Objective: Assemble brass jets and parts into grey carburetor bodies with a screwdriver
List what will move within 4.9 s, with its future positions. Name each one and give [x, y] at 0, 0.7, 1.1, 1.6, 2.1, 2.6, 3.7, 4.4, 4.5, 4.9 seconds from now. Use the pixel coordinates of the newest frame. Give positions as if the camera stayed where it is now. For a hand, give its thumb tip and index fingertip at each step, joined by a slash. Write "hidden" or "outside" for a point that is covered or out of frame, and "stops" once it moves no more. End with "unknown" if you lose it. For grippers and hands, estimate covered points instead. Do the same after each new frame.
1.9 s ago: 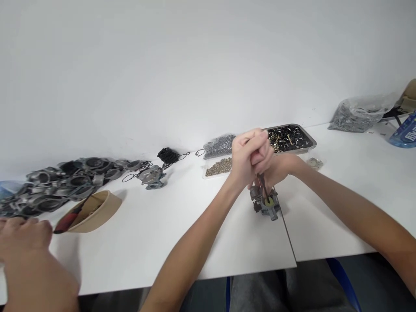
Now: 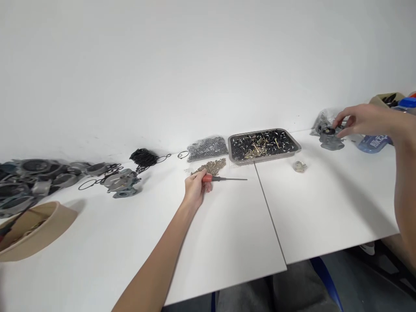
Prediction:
red-handled screwdriver: [219, 179] [221, 178] [233, 178] stops
grey carburetor body: [331, 138] [348, 152] [353, 153] [353, 153] [353, 153] [353, 153] hidden hidden hidden hidden
grey carburetor body: [122, 183] [122, 183] [122, 183] [122, 183] [123, 180] [143, 180] [255, 203] [258, 210] stops
left hand: [209, 168]/[210, 175] [212, 167]/[212, 174] [229, 182]/[229, 180] [187, 178]/[192, 168] [142, 179]/[126, 171] [149, 172]/[135, 170] [251, 201]/[252, 187] [252, 213]/[259, 191] stops
right hand: [336, 133]/[337, 128] [352, 146]/[349, 142] [300, 141]/[292, 142] [271, 178]/[261, 183] [269, 179]/[263, 187] [271, 177]/[265, 184] [273, 175]/[264, 178] [261, 144]/[255, 142] [261, 147]/[255, 144] [260, 146]/[257, 146]

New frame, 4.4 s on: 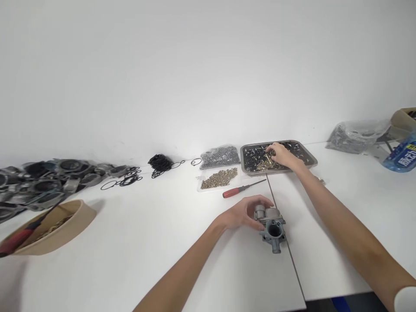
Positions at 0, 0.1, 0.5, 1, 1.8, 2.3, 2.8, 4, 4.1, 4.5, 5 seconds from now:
brass shaft with black lever: hidden hidden hidden hidden hidden hidden hidden hidden hidden [250, 172] [248, 181]
left hand: [265, 231]/[272, 206] [265, 230]/[272, 206] [266, 228]/[272, 207] [245, 184]/[245, 185] [246, 192]/[246, 192] [244, 185]/[241, 180] [247, 184]/[241, 180] [248, 185]/[244, 184] [248, 184]/[243, 183] [241, 180]/[235, 177] [237, 178]/[232, 178]
right hand: [274, 155]/[267, 152] [273, 157]/[267, 155] [272, 156]/[269, 156] [269, 150]/[266, 151] [262, 167]/[261, 170] [257, 164]/[256, 165] [245, 171]/[248, 170] [286, 156]/[284, 156] [280, 156]/[279, 156] [254, 172]/[244, 171] [247, 180]/[248, 179]

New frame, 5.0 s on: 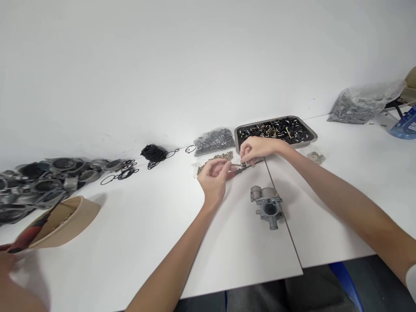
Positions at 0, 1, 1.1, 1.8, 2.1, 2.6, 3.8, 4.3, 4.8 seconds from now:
grey carburetor body: [268, 206] [268, 206] [268, 206] [268, 205] [267, 205] [263, 186] stops
brass shaft with black lever: [243, 164] [237, 163] [236, 162] [235, 165] [238, 167] [244, 170] [253, 181] stops
left hand: [230, 161]/[226, 161] [237, 165]/[233, 164] [237, 165]/[234, 162] [235, 162]/[231, 163] [238, 164]/[234, 165] [243, 166]/[240, 168] [253, 175]/[254, 182] [250, 177]/[249, 179] [250, 177]/[252, 176]
right hand: [242, 163]/[244, 162] [233, 162]/[244, 165] [233, 160]/[243, 161] [249, 176]/[249, 184] [251, 187]/[248, 191] [261, 166]/[258, 170] stops

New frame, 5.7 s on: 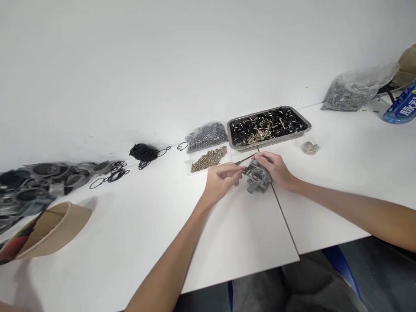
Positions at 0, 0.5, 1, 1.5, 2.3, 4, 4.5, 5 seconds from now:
red-handled screwdriver: [237, 163] [237, 163] [237, 163] [234, 166] [174, 150] [186, 164] [184, 163] [180, 163]
grey carburetor body: [258, 177] [258, 178] [264, 199] stops
brass shaft with black lever: [248, 172] [248, 174] [254, 203] stops
left hand: [243, 171]/[247, 170] [244, 171]/[246, 172] [232, 164]/[235, 165] [233, 168]/[233, 166] [178, 155]/[173, 155] [176, 153]/[174, 161] [172, 154]/[170, 160] [172, 153]/[171, 160]
right hand: [256, 157]/[253, 161] [254, 158]/[252, 162] [247, 181]/[245, 187] [247, 184]/[245, 190] [251, 171]/[248, 176] unknown

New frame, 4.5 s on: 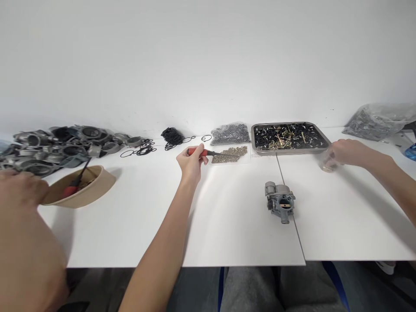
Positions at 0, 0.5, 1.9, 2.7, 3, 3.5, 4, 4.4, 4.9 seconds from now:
red-handled screwdriver: [211, 153] [208, 153] [209, 153] [210, 153] [211, 153] [225, 157] [241, 164] [240, 164] [245, 163]
left hand: [205, 143]/[201, 149] [205, 143]/[201, 149] [205, 144]/[201, 150] [205, 144]/[201, 150] [205, 144]/[201, 150] [219, 147]/[215, 152] [237, 153]/[233, 159] [236, 153]/[233, 158] [243, 152]/[239, 156]

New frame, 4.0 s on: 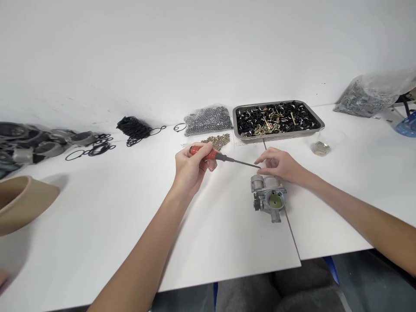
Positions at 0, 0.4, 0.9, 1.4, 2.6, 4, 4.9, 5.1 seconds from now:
red-handled screwdriver: [221, 157] [220, 156] [225, 156] [257, 126] [269, 153] hidden [307, 166] [299, 166]
left hand: [214, 143]/[211, 151] [213, 143]/[210, 150] [221, 141]/[216, 147] [272, 107]/[261, 74] [282, 130]/[284, 111] unknown
right hand: [256, 173]/[256, 166] [257, 171]/[260, 170] [259, 171]/[261, 170] [267, 180]/[268, 175] [283, 224]/[250, 196] [275, 199]/[252, 190] stops

